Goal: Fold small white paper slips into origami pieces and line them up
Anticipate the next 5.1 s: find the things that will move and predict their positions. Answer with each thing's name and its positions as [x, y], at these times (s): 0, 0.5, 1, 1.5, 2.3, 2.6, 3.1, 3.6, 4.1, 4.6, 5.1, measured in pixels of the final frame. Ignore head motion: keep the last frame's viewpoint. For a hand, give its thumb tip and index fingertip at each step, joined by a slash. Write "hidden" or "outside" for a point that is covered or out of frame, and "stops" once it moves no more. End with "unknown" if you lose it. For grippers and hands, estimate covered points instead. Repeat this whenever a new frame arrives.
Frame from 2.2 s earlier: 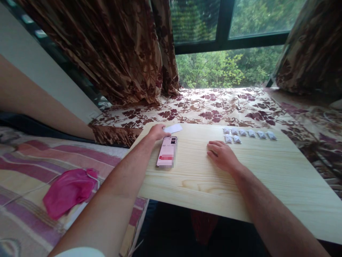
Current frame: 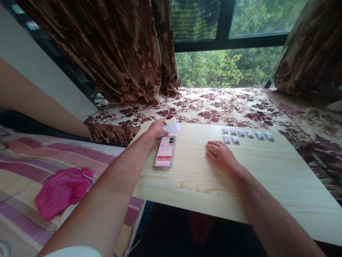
left hand: [168, 134]/[166, 126] [164, 130]/[165, 127] [167, 129]/[167, 127] [172, 134]/[171, 131] [170, 129]/[169, 130] [168, 127]/[168, 128] [168, 125]/[169, 125] [169, 131]/[169, 124] stops

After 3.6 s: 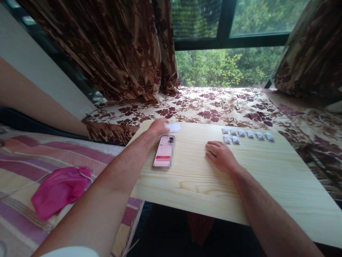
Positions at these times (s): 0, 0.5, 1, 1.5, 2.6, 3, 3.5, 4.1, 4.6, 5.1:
white paper slip: [173, 128] [173, 128] [173, 127] [173, 127] [171, 126] [171, 126] [172, 124] [174, 120] [173, 125] [201, 128]
left hand: [168, 130]/[169, 124] [168, 132]/[167, 128] [168, 132]/[167, 127] [168, 132]/[167, 126] [168, 132]/[167, 125] [168, 132]/[167, 125] [169, 130]/[168, 123] [172, 123]/[170, 119] [169, 124]/[169, 123] [198, 125]/[196, 127]

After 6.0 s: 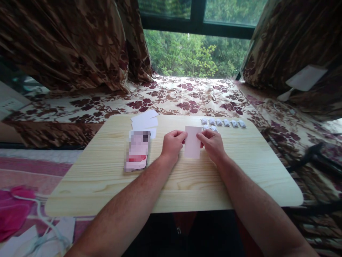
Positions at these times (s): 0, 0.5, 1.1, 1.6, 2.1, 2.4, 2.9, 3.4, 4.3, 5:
white paper slip: [192, 142] [187, 131] [191, 151] [191, 141] [194, 142] [190, 146] [190, 145] [195, 143] [197, 143] [192, 141]
left hand: [188, 133]/[186, 137] [185, 131]/[180, 132] [194, 135]/[191, 134] [189, 131]/[184, 128] [189, 132]/[187, 132] [187, 131]/[186, 134] [191, 131]/[190, 133] [198, 139]/[194, 130] [196, 138]/[193, 133] [192, 133]/[189, 128]
right hand: [197, 133]/[200, 140] [193, 139]/[195, 140] [196, 136]/[197, 138] [194, 138]/[192, 136] [196, 136]/[194, 129] [196, 137]/[192, 134] [191, 143]/[192, 132] [196, 134]/[196, 132] [196, 135]/[197, 134] [196, 136]/[194, 134]

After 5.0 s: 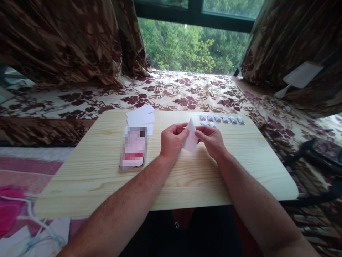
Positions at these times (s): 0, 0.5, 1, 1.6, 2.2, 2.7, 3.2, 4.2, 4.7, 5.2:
white paper slip: [190, 137] [191, 137] [190, 137] [192, 140] stops
left hand: [191, 129]/[188, 124] [191, 130]/[188, 124] [190, 130]/[188, 124] [193, 133]/[192, 128] stops
right hand: [195, 132]/[193, 130] [194, 132]/[193, 130] [194, 132]/[193, 132] [195, 131]/[197, 135] stops

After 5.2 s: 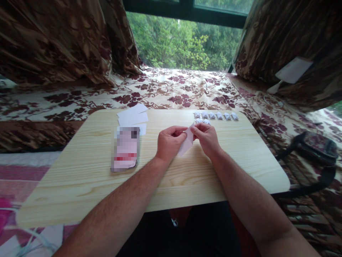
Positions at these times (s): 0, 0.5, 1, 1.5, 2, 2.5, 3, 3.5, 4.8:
left hand: [187, 133]/[187, 128] [188, 134]/[189, 130] [188, 135]/[189, 131] [189, 135]/[189, 131] [188, 134]/[187, 130] [187, 133]/[186, 128] [187, 134]/[187, 130] [185, 133]/[184, 127] [182, 129]/[180, 125]
right hand: [191, 127]/[192, 132] [193, 125]/[194, 129] [194, 125]/[195, 129] [193, 125]/[194, 129] [191, 126]/[192, 131] [189, 127]/[192, 132] [190, 125]/[192, 131] [185, 130]/[190, 138] [184, 134]/[186, 138]

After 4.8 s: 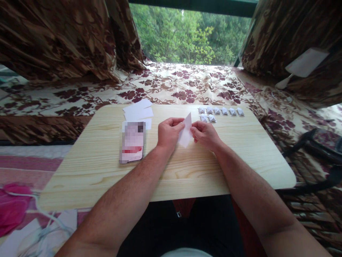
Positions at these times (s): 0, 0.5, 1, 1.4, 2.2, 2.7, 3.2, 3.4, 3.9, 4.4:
left hand: [186, 123]/[184, 119] [191, 128]/[190, 122] [189, 127]/[188, 124] [187, 128]/[186, 125] [190, 126]/[184, 125] [190, 125]/[189, 124] [189, 122]/[186, 122] [189, 122]/[186, 122] [191, 123]/[188, 123] [192, 124]/[189, 124]
right hand: [189, 129]/[190, 132] [194, 124]/[195, 128] [192, 127]/[190, 127] [195, 130]/[191, 128] [192, 130]/[191, 126] [191, 127]/[193, 129] [189, 129]/[193, 131] [190, 128]/[193, 132] [191, 126]/[193, 130] [192, 126]/[194, 131]

